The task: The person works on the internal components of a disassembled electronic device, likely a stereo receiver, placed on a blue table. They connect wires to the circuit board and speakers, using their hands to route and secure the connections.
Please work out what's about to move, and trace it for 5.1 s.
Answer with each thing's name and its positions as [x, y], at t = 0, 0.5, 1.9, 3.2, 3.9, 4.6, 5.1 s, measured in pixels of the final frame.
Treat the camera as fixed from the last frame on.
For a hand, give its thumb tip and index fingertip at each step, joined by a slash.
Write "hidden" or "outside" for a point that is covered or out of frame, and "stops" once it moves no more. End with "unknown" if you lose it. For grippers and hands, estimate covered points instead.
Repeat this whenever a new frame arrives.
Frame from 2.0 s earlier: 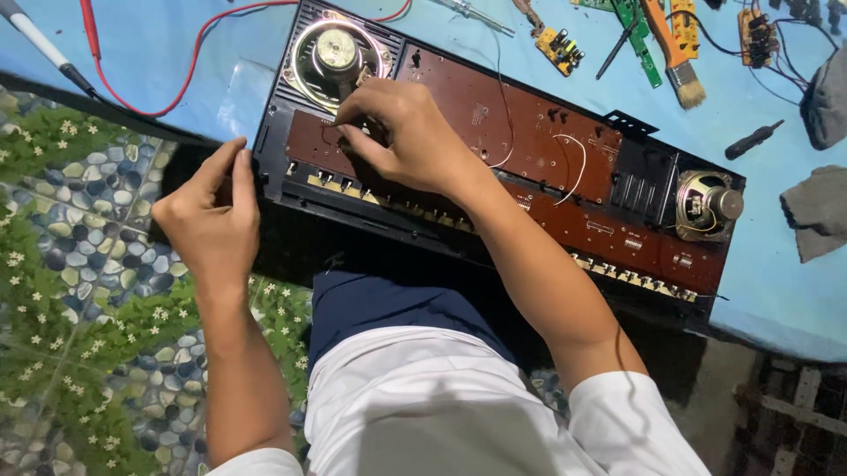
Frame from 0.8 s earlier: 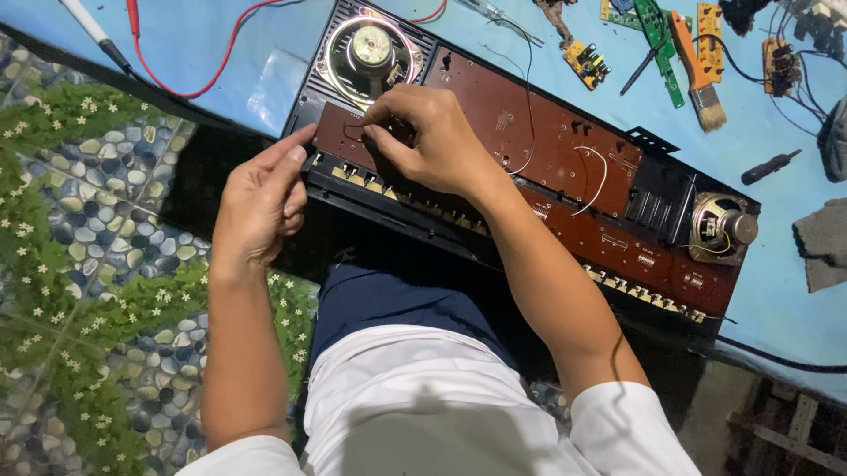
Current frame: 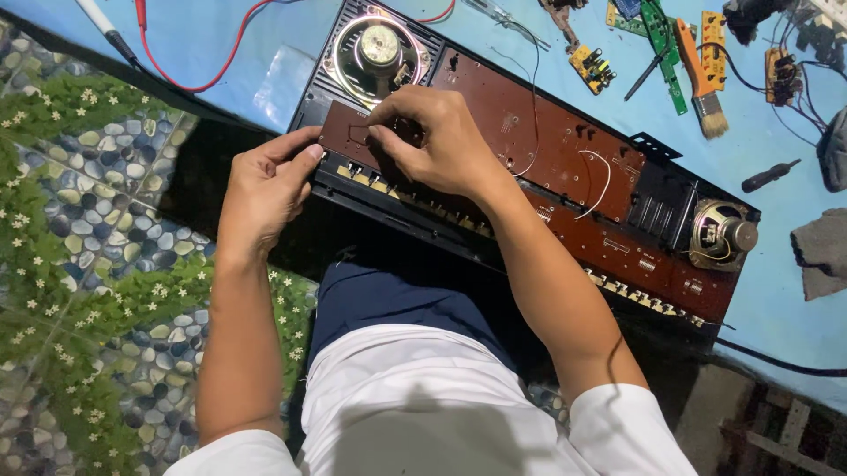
thin black-and-white spliced wire: [525, 169] [524, 170] [514, 162] [508, 160] [503, 159] stops
left hand: [312, 152]/[322, 136] [312, 158]/[319, 134] [334, 170]/[342, 132] [334, 174]/[336, 138] [333, 173]/[331, 148] [340, 174]/[342, 128] [342, 173]/[339, 129]
right hand: [378, 134]/[375, 121] [374, 140]/[370, 130] [375, 139]/[368, 127] [359, 132]/[364, 119] [361, 135]/[361, 122] [356, 135]/[360, 121] [353, 135]/[355, 121]

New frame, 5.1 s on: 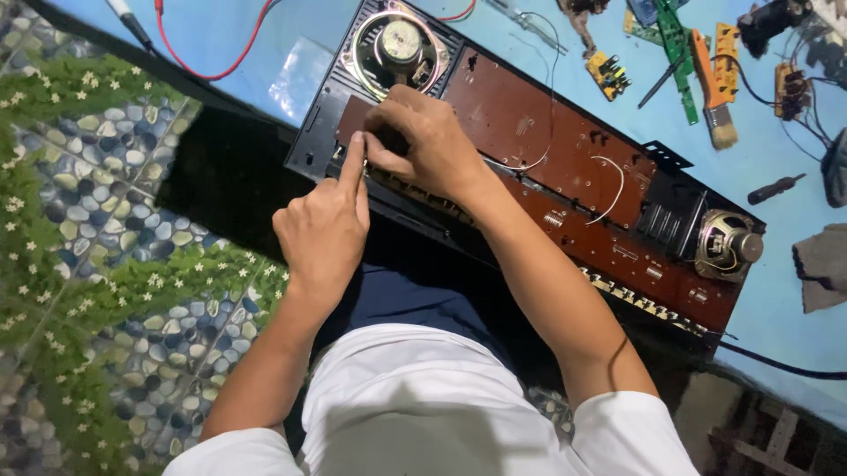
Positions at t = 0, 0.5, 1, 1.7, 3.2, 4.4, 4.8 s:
thin black-and-white spliced wire: [510, 168] [519, 171] [523, 172] [532, 172] [471, 162] [493, 263] [494, 265]
left hand: [352, 176]/[352, 132] [360, 175]/[368, 136] [354, 181]/[358, 141] [362, 176]/[366, 140] [363, 193]/[360, 138] stops
right hand: [367, 139]/[370, 125] [370, 149]/[379, 132] [373, 150]/[392, 140] [379, 153]/[393, 140] [707, 120]/[709, 99] [649, 226]/[641, 195] [651, 232]/[661, 203]

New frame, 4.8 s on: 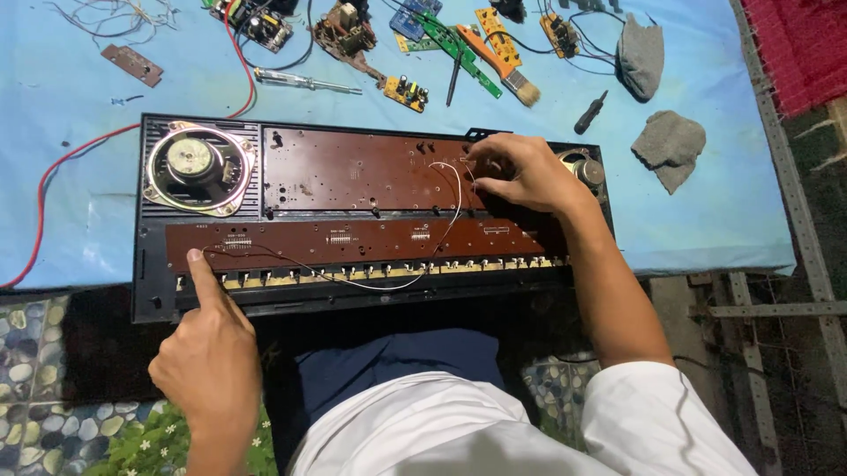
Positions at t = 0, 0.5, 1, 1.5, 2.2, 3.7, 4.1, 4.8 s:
thin black-and-white spliced wire: [371, 287] [371, 289] [388, 191] [381, 195] [388, 206] [386, 231] stops
left hand: [215, 297]/[183, 251] [214, 297]/[184, 252] [216, 299]/[189, 254] [215, 300]/[190, 256] [218, 301]/[191, 258] stops
right hand: [481, 184]/[472, 158] [471, 186]/[466, 174] [539, 132]/[540, 125] [528, 148]/[525, 134] [522, 156]/[523, 146] [542, 154]/[544, 150] stops

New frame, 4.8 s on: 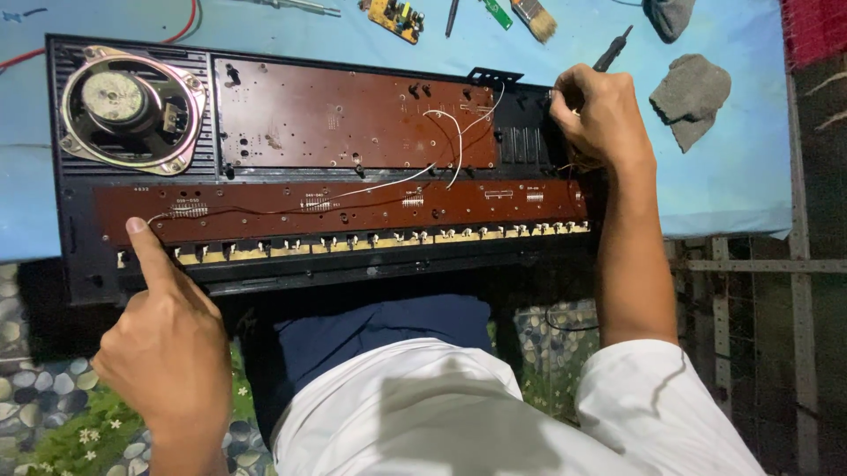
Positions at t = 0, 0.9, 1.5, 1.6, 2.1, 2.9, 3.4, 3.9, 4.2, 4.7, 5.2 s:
thin black-and-white spliced wire: [368, 189] [372, 184] [371, 193] [384, 169] [360, 151] stops
right hand: [560, 98]/[562, 89] [554, 97]/[557, 87] [498, 107]/[491, 88] [516, 99]/[507, 81] [543, 98]/[542, 78] [543, 95]/[537, 76] [540, 93]/[536, 78] [537, 92]/[535, 81] [536, 91]/[535, 83] [534, 98]/[532, 93] [528, 101]/[529, 91]

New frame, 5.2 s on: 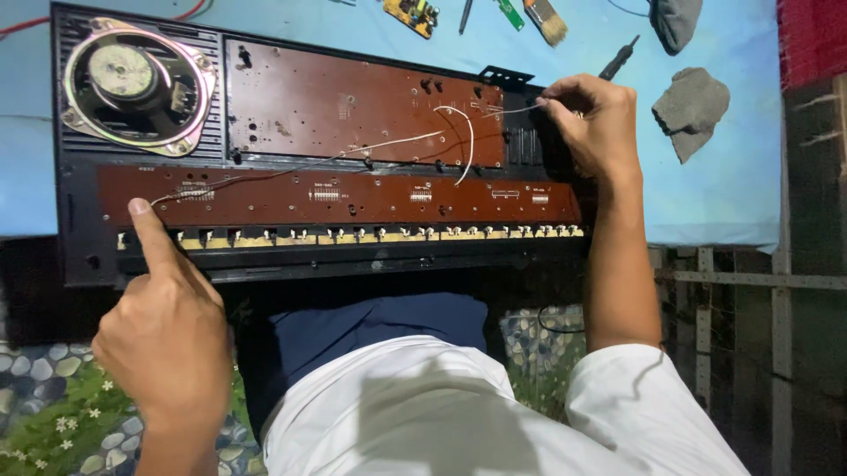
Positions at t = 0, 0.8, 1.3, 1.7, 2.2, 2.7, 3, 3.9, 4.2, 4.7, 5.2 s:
thin black-and-white spliced wire: [373, 145] [373, 142] [358, 143] [356, 140] [288, 162] [354, 148] [327, 152] [275, 176] [276, 175] [281, 175] [299, 172]
left hand: [164, 256]/[124, 205] [159, 260]/[118, 206] [160, 264]/[106, 207] [156, 270]/[97, 212] [117, 274]/[58, 241] [97, 271]/[80, 248] [90, 273]/[72, 237] [93, 273]/[79, 229] stops
right hand: [544, 104]/[547, 94] [546, 103]/[545, 89] [542, 96]/[544, 78] [543, 99]/[545, 57] [274, 156]/[232, 110] [181, 180]/[161, 169] [148, 188]/[132, 177] [103, 211]/[87, 209] [103, 217]/[89, 211] [103, 225]/[89, 216] [115, 227]/[104, 212]

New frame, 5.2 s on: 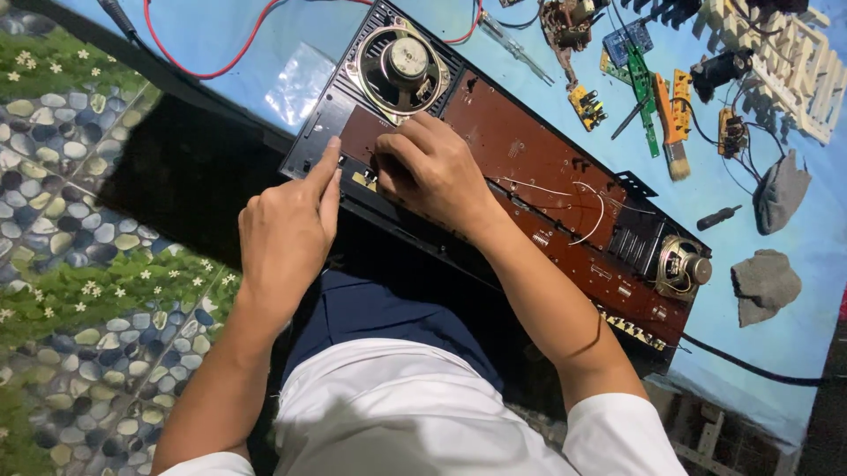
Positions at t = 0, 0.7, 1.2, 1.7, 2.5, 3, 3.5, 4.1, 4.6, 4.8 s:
thin black-and-white spliced wire: [519, 182] [517, 181] [514, 180] [518, 179] [520, 180] [516, 178] [536, 182] [554, 188] [543, 187] [538, 184]

